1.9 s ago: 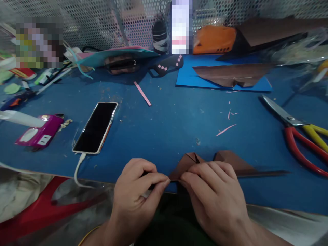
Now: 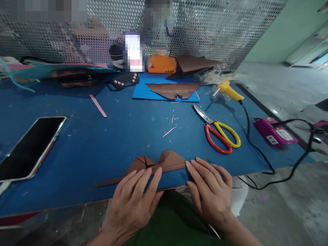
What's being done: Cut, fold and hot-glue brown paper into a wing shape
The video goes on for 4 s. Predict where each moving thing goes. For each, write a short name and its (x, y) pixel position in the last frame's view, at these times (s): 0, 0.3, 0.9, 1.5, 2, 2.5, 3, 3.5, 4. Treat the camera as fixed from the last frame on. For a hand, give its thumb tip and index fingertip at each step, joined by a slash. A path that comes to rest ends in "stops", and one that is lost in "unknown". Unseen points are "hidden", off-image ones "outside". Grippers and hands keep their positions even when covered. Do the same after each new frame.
folded brown paper wing: (157, 165) (156, 165) (154, 167) (145, 90) (143, 107) (146, 111) (148, 110) (143, 110) (146, 105)
left hand: (158, 187)/(160, 171) (161, 187)/(159, 172) (147, 191)/(153, 177) (134, 73)/(143, 97) (151, 98)/(149, 109) (153, 107)/(151, 113) (152, 99)/(149, 113) (145, 99)/(144, 112) (144, 102)/(143, 114)
right hand: (190, 178)/(186, 165) (195, 179)/(190, 166) (176, 177)/(173, 175) (158, 105)/(154, 113) (154, 90)/(154, 96) (151, 103)/(151, 108) (154, 100)/(156, 105) (142, 114)/(147, 123) (142, 109)/(146, 118)

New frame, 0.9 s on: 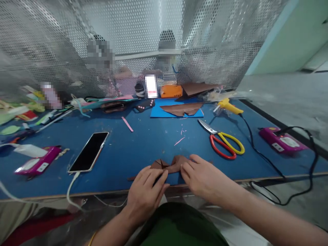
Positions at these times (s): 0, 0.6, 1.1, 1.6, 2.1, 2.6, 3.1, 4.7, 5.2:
folded brown paper wing: (169, 166) (162, 111) (161, 122) (163, 124) (164, 123) (160, 124) (162, 120) (161, 142) (162, 140)
left hand: (165, 181)/(169, 172) (158, 104)/(161, 115) (166, 116)/(165, 123) (167, 121)/(166, 126) (167, 117)/(164, 125) (162, 117)/(161, 125) (161, 118)/(160, 127) (161, 139)/(160, 141) (161, 137)/(159, 139)
right hand: (187, 176)/(185, 175) (171, 120)/(168, 125) (167, 111)/(167, 114) (166, 119)/(165, 122) (168, 117)/(169, 120) (160, 127)/(163, 133) (160, 123)/(162, 130) (170, 155)/(166, 144) (204, 120)/(202, 112)

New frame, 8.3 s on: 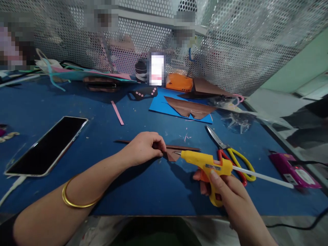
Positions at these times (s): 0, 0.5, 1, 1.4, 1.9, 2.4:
yellow hot glue gun: (210, 167) (245, 175) (254, 195) (270, 204) (294, 231) (291, 242)
left hand: (160, 154)/(164, 153) (174, 144)/(173, 140) (186, 152)/(184, 156) (150, 110)/(147, 115) (133, 96)/(130, 103) (133, 95)/(128, 108)
right hand: (208, 169)/(197, 178) (245, 173)/(222, 173) (247, 188)/(223, 194) (252, 195)/(226, 189) (266, 222)/(240, 201) (258, 231)/(239, 206)

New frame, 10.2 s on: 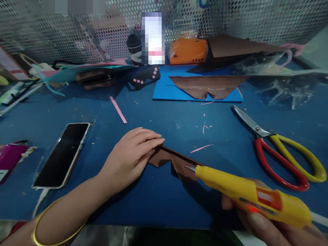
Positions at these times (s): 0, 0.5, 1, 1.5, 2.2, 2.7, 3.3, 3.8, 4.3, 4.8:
folded brown paper wing: (170, 158) (154, 151) (154, 152) (156, 155) stops
yellow hot glue gun: hidden hidden (227, 189) (213, 180) (199, 168) (199, 169) (201, 169) (202, 169) (203, 169) (207, 174)
left hand: (153, 149)/(166, 142) (155, 165)/(141, 183) (147, 158)/(156, 157) (155, 169)/(161, 161) (153, 169)/(161, 158) (154, 169)/(161, 162) stops

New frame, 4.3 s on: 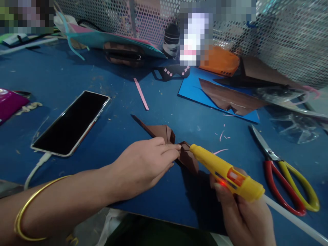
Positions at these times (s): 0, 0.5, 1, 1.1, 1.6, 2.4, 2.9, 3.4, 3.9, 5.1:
yellow hot glue gun: (227, 173) (231, 179) (226, 175) (228, 175) (226, 175) (225, 175) (226, 175) (226, 176) (228, 179) (225, 175)
right hand: (217, 183)/(210, 167) (219, 187)/(211, 171) (216, 183)/(209, 170) (218, 183)/(210, 170) (216, 182)/(210, 171) (217, 184)/(210, 171) (217, 182)/(210, 172) (216, 184)/(211, 171) (219, 185)/(213, 174) (215, 182)/(210, 171)

